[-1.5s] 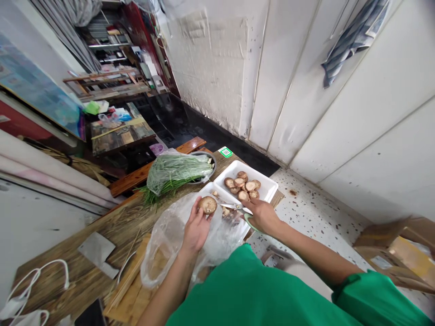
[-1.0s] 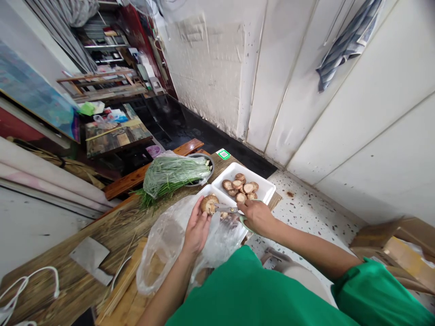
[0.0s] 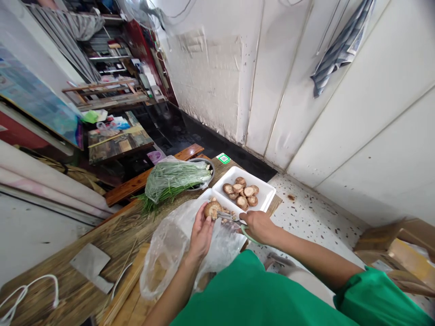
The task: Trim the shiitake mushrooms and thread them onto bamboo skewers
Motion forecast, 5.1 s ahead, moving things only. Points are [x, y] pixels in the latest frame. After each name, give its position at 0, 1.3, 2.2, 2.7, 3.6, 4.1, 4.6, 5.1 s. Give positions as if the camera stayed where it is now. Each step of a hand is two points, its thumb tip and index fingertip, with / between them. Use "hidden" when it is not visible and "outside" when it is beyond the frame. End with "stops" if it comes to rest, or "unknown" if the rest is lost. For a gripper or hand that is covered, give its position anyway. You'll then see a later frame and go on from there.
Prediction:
scissors with pale green handles: [236, 221] [230, 238] [228, 236] [221, 216] [238, 219] [259, 236] [260, 229] [207, 245]
small shiitake mushroom: [213, 210] [208, 214] [205, 216] [210, 216] [211, 211] [249, 185] [252, 181] [236, 187]
translucent white plastic bag: [182, 246] [182, 246] [182, 246] [182, 246] [182, 246] [182, 246] [182, 246] [183, 266]
left hand: [210, 216]/[206, 203] [208, 219]/[200, 209] [204, 221]/[197, 212] [215, 224]/[208, 210] [208, 211]/[209, 208] [249, 183]/[251, 179] [250, 175]/[248, 180] [175, 273]/[182, 274]
right hand: [240, 230]/[244, 222] [224, 243]/[231, 240] [223, 244]/[229, 243] [215, 222]/[217, 211] [233, 220]/[235, 221] [256, 240]/[254, 236] [255, 232]/[253, 229] [207, 259]/[209, 243]

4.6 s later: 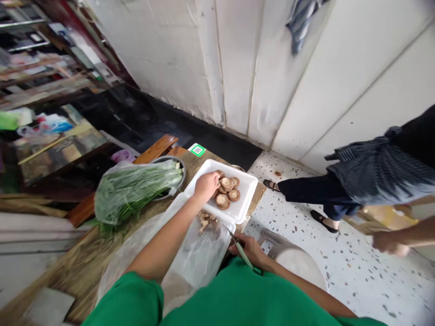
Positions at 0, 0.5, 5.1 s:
scissors with pale green handles: [237, 244] [174, 282] [182, 232]
small shiitake mushroom: [225, 183] [203, 199] hidden
translucent white plastic bag: [167, 263] [170, 281] [139, 297]
left hand: [218, 180]/[218, 185] outside unknown
right hand: [232, 250]/[230, 244] [175, 303]/[177, 278] [180, 246]/[173, 231]

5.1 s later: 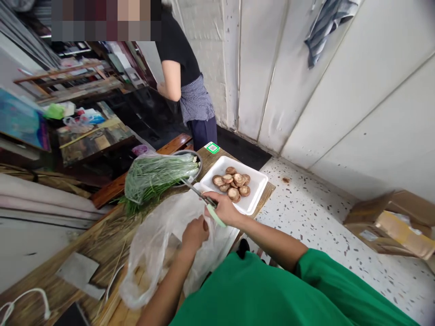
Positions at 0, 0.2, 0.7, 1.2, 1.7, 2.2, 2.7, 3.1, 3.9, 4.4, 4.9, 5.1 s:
scissors with pale green handles: [207, 203] [197, 211] [211, 218] [214, 219] [213, 223] [214, 225] [224, 211] [222, 205] [216, 205] [216, 207] [218, 212] [217, 214]
large shiitake mushroom with pale underside: hidden [174, 257] [170, 232] [179, 217] [181, 214] [190, 218] [189, 217] [186, 215] [184, 208] [185, 207] [189, 209] [183, 202]
translucent white plastic bag: [173, 244] [164, 250] [165, 264] stops
right hand: [205, 212]/[199, 201] [193, 224]/[190, 216] [206, 226]/[205, 214] [227, 228]/[218, 212] [218, 232]/[218, 216] [220, 236]/[226, 229] [232, 218]/[233, 209] [235, 208]/[225, 198] [225, 212]/[222, 201] [221, 217]/[224, 204] [226, 219]/[229, 212] [217, 226]/[226, 213]

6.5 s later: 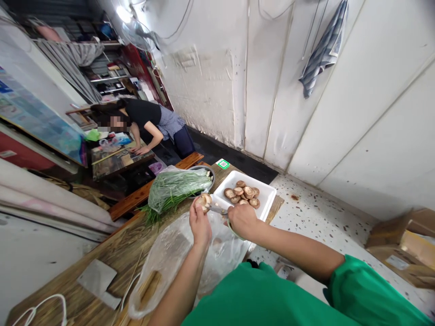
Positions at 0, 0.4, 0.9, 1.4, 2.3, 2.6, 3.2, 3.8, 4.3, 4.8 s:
scissors with pale green handles: [225, 214] [227, 217] [223, 201] [220, 204] [212, 212] [215, 210] [227, 205] [227, 214] [224, 215] [225, 222]
large shiitake mushroom with pale underside: [203, 203] [204, 204] [210, 207] [212, 214] [208, 217] [211, 217] [201, 213] [201, 207] [197, 206] [200, 212]
left hand: [197, 204]/[198, 197] [197, 205]/[199, 199] [209, 207]/[207, 199] [208, 210]/[210, 207] [210, 212]/[211, 209] [211, 212]/[211, 209] [195, 211]/[200, 205] [193, 208]/[193, 201] [190, 210]/[187, 200] [194, 214]/[192, 205]
right hand: [227, 222]/[233, 216] [227, 226]/[233, 219] [217, 206]/[218, 198] [215, 211]/[214, 203] [214, 216]/[210, 209] [215, 215]/[211, 206] [231, 210]/[223, 199] [234, 221]/[229, 209] [227, 223]/[228, 213] [226, 224]/[231, 220]

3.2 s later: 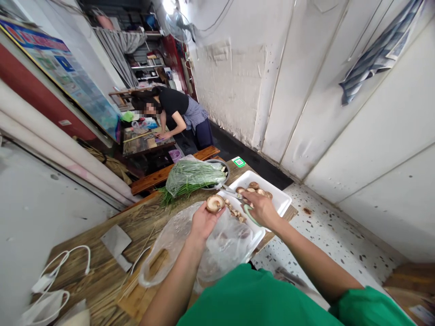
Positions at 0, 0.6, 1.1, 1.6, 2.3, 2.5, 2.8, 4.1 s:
scissors with pale green handles: [242, 202] [240, 211] [237, 211] [236, 218] [237, 206] [230, 206] [229, 206] [253, 217]
large shiitake mushroom with pale underside: [215, 204] [216, 198] [213, 196] [215, 203] [222, 206] [223, 209] [221, 212] [218, 212]
left hand: [209, 201]/[214, 196] [209, 198]/[210, 191] [206, 199]/[205, 189] [208, 204]/[208, 195] [216, 204]/[217, 198] unknown
right hand: [245, 208]/[238, 195] [247, 220]/[242, 207] [239, 219]/[241, 210] [237, 220]/[243, 217] [231, 212]/[234, 203] [227, 212]/[226, 203] [228, 214]/[225, 203] [251, 219]/[250, 216]

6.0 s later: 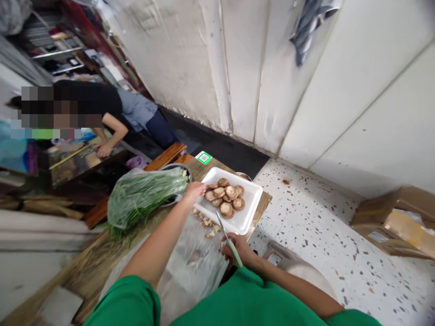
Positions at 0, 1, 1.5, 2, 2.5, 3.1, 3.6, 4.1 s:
scissors with pale green handles: [228, 241] [170, 303] [185, 318] [191, 308] [157, 308] [185, 267] [199, 253] [195, 252]
brown shiitake mushroom: hidden hidden hidden hidden hidden [110, 296] [163, 242] [159, 245]
translucent white plastic bag: [173, 267] [171, 276] [165, 289] [151, 296] [128, 307] [128, 321] stops
left hand: [208, 182]/[207, 185] outside unknown
right hand: [221, 249]/[223, 242] outside/[163, 311] outside outside/[177, 319] outside/[147, 322] [173, 282]/[177, 262] [199, 265]/[203, 245] [193, 266]/[200, 246]

